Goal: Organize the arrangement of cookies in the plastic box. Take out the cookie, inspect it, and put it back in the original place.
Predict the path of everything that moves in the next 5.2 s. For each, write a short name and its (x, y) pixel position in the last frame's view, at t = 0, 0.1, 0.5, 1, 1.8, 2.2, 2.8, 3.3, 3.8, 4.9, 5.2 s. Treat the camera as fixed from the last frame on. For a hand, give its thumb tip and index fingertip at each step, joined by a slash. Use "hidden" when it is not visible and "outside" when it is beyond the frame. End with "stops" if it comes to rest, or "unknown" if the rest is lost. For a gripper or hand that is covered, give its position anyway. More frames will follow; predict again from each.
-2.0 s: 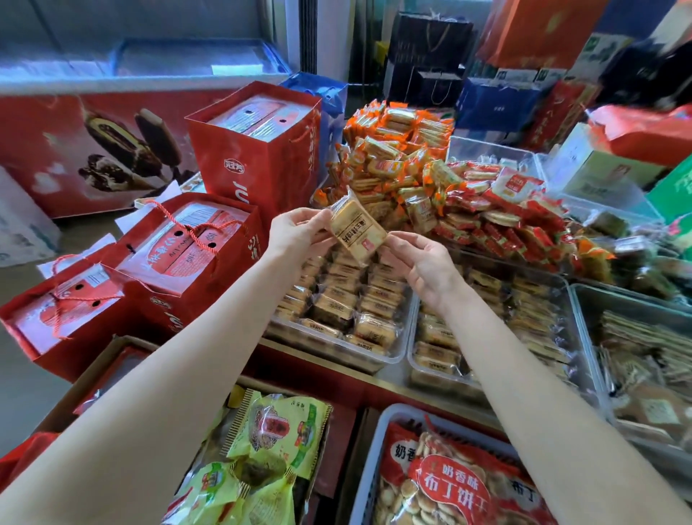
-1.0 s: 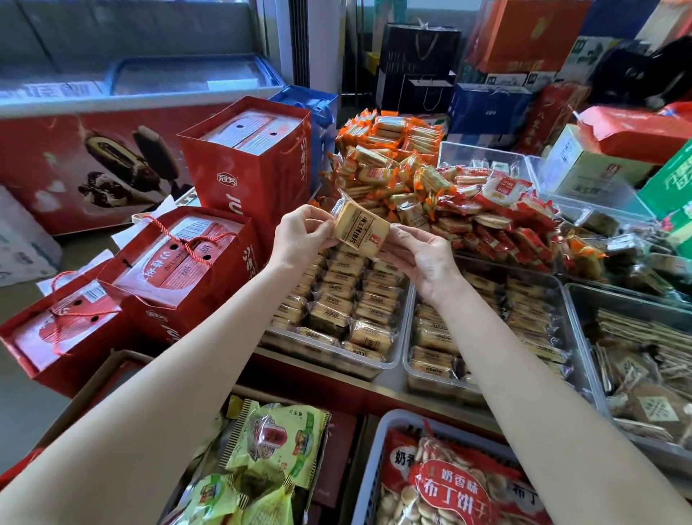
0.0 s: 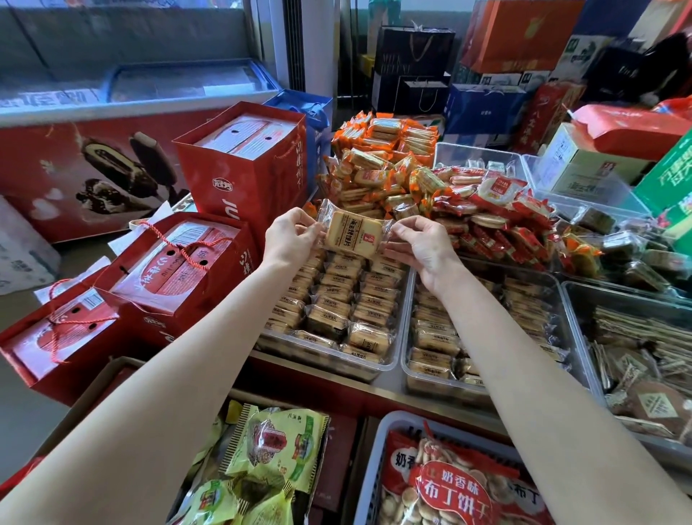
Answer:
tan wrapped cookie packet: (354, 233) (355, 233) (360, 228) (375, 215) (457, 319) stops
tan wrapped cookie packet: (327, 319) (327, 319) (327, 319) (327, 319) (328, 318) (329, 317) (319, 297) (355, 261) (348, 237) (404, 254) (403, 253)
left hand: (319, 223)/(318, 229) (320, 224)/(319, 229) (324, 222)/(324, 226) (335, 210)/(332, 214) (380, 302)/(377, 283) (308, 309)/(314, 299) (288, 293)/(295, 278) (332, 247)/(329, 251) (316, 240)/(311, 242) (404, 270)/(402, 276) (392, 267)/(393, 272)
right hand: (393, 228)/(391, 228) (396, 225)/(393, 227) (382, 242)/(386, 239) (410, 224)/(409, 226) (490, 316)/(483, 314) (354, 304)/(353, 300) (322, 294)/(322, 281) (368, 251)/(372, 253) (387, 247)/(383, 246) (441, 259)/(439, 258) (442, 260)/(440, 261)

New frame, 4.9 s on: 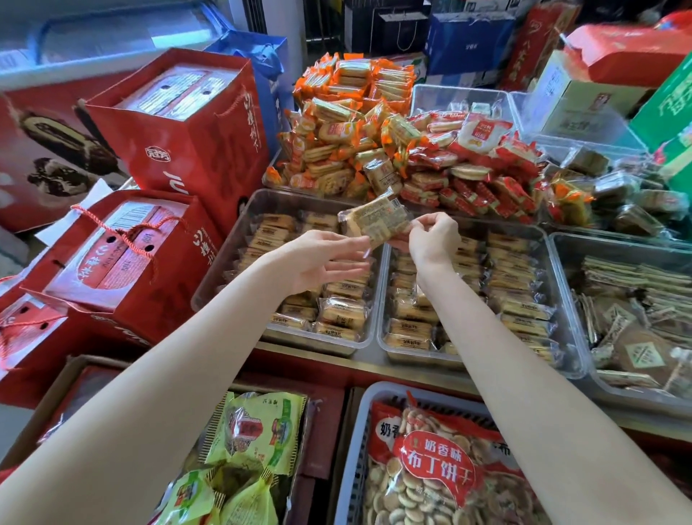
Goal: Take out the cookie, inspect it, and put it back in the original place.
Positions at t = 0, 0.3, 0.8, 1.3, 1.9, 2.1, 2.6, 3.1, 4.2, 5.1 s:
tan wrapped cookie packet: (375, 219) (376, 217) (388, 218) (420, 258) stops
tan wrapped cookie packet: hidden hidden hidden hidden (273, 317) (273, 316) (285, 258) (293, 241) (320, 242) (399, 270)
left hand: (367, 240)/(368, 246) (358, 236)/(359, 241) (365, 233)/(363, 237) (334, 277)/(334, 277) (226, 315)/(239, 306) (226, 308)/(238, 298) (260, 264)/(263, 260) (258, 249)/(260, 245) (289, 258)/(285, 256) (368, 259)/(371, 253)
right hand: (414, 222)/(411, 221) (415, 223)/(412, 225) (431, 226)/(427, 224) (458, 263)/(455, 259) (296, 317)/(298, 315) (301, 304)/(298, 311) (324, 225)/(313, 235) (323, 247)/(325, 246) (351, 214)/(354, 221) (404, 236)/(408, 225)

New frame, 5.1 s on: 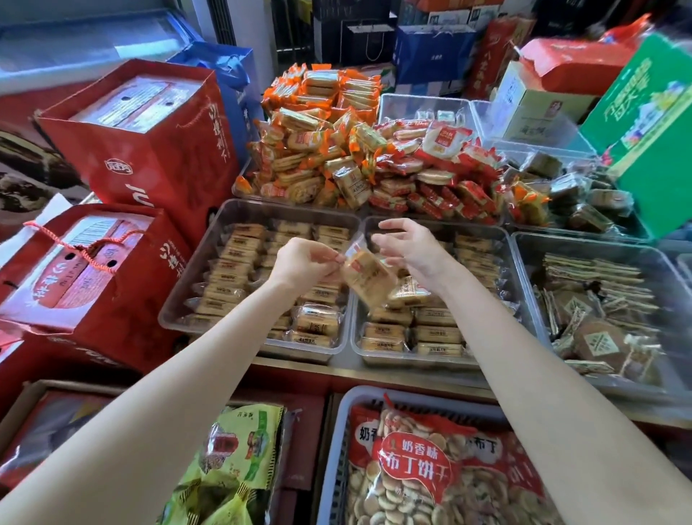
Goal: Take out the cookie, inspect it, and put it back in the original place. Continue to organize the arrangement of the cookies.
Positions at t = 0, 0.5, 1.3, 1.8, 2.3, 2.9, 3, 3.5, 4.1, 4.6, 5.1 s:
tan wrapped cookie packet: (368, 274) (391, 313) (401, 312) stops
bunch of tan cookie packets: hidden (283, 261) (266, 271) (273, 242) (305, 229) (308, 233) (309, 229) (305, 244) (289, 238) (298, 229) (293, 234)
left hand: (336, 265)/(339, 259) (283, 278)/(298, 278) (207, 311)/(223, 282) (247, 239)/(248, 230) (252, 216)/(254, 216) (275, 235)/(265, 236) (270, 234)/(259, 235) (303, 272)/(305, 193) (285, 262)/(280, 213) (294, 253)/(286, 205) (293, 263)/(270, 204)
right hand: (370, 241)/(374, 230) (390, 303)/(390, 290) (266, 294)/(277, 262) (286, 265)/(274, 234) (319, 230)/(302, 222) (316, 250)/(326, 211) (322, 238)/(333, 207) (303, 258)/(318, 197) (320, 242)/(321, 230) (339, 220)/(339, 219) (318, 230)/(319, 209)

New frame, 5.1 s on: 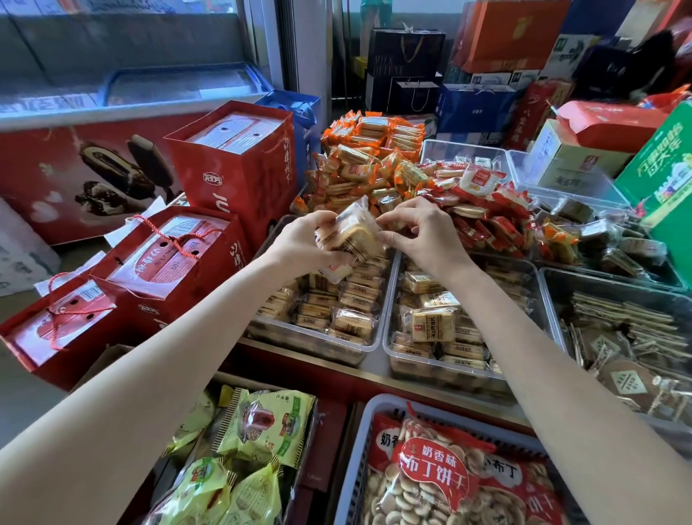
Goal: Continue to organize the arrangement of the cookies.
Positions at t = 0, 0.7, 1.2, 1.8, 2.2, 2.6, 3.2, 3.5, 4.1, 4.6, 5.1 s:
bunch of tan cookie packets: (351, 238) (357, 247) (360, 256) (400, 263) (457, 284) (448, 285) (436, 285) stops
bunch of tan cookie packets: hidden hidden hidden hidden (352, 252) (352, 252) (308, 261) (309, 259) (337, 227) (392, 258) (434, 298)
left hand: (351, 259)/(337, 213) (353, 265)/(346, 220) (357, 273)/(360, 232) (388, 287)/(393, 251) (364, 282)/(367, 279) (317, 294)/(323, 288) (271, 303)/(273, 281) (267, 302)/(274, 280) (333, 225)/(342, 218) (358, 252)/(358, 250) (394, 257)/(401, 253)
right hand: (375, 235)/(376, 220) (399, 233)/(401, 224) (395, 243)/(395, 244) (392, 284)/(403, 239) (453, 284)/(490, 279) (395, 295)/(415, 257) (329, 282)/(325, 254) (328, 283)/(331, 256) (353, 250)/(355, 226) (391, 273)/(393, 237) (409, 298)/(410, 253)

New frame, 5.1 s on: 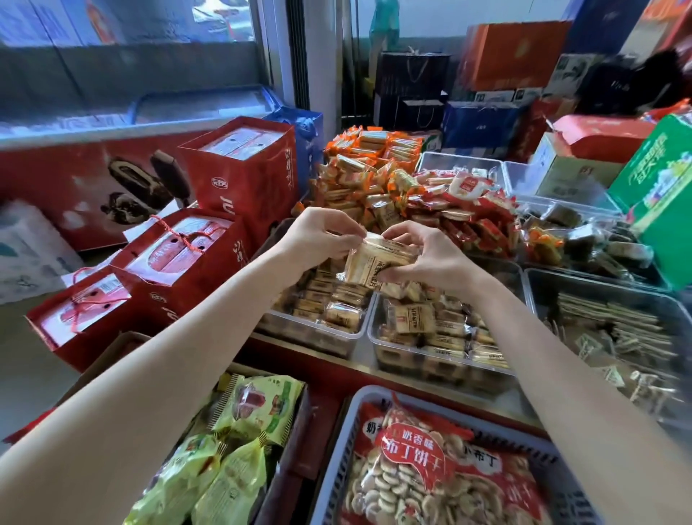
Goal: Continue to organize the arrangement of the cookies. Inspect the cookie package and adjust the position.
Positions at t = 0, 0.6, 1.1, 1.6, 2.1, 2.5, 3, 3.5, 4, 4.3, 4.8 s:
bunch of tan cookie packets: (378, 263) (386, 247) (376, 247) (395, 261) (391, 258) (430, 277) (452, 317) (445, 324) stops
left hand: (362, 240)/(367, 236) (351, 235)/(343, 203) (364, 273)/(361, 219) (385, 287)/(377, 247) (378, 283)/(361, 243) (426, 291)/(416, 285) (390, 309)/(387, 303) (285, 294)/(290, 284) (260, 289)/(274, 269) (264, 288)/(276, 269) (302, 240)/(309, 239)
right hand: (376, 278)/(380, 240) (379, 263)/(399, 207) (396, 237)/(404, 218) (420, 246)/(426, 243) (404, 258)/(406, 251) (438, 278)/(436, 265) (443, 341)/(461, 309) (333, 297)/(341, 271) (333, 266)/(334, 237) (333, 260)/(334, 234) (318, 262)/(334, 241)

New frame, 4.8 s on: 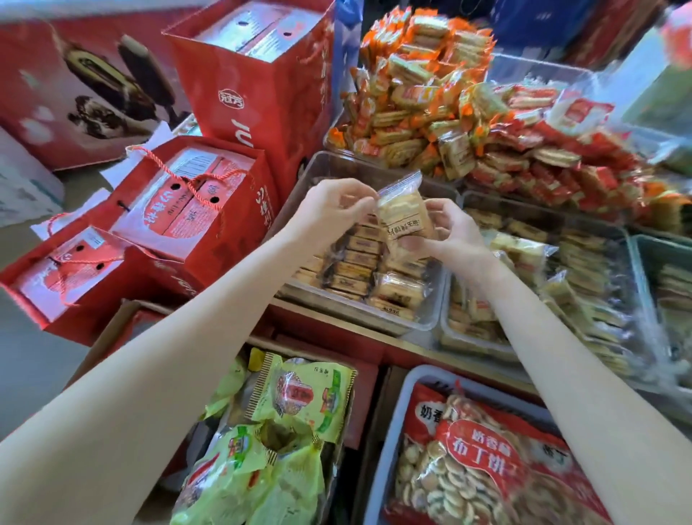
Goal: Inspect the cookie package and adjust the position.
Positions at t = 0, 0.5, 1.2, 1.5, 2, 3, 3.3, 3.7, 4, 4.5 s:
bunch of tan cookie packets: (403, 214) (481, 242) (483, 234) (491, 212) (490, 191) (537, 253) (599, 243) (555, 284) (572, 272) (572, 272)
left hand: (370, 204)/(378, 202) (444, 252)/(447, 182) (448, 270)/(459, 204) (461, 252)/(457, 209) (463, 228)/(458, 189) (521, 271)/(510, 216) (513, 268)/(510, 254) (447, 301)/(443, 293) (363, 290)/(363, 279) (303, 284)/(301, 259)
right hand: (394, 240)/(413, 205) (480, 280)/(496, 207) (532, 232)/(541, 221) (548, 201)/(556, 199) (596, 195)/(607, 184) (536, 279)/(549, 225) (588, 252)/(637, 241) (532, 307)/(585, 283) (491, 267)/(522, 233) (355, 278)/(349, 282)

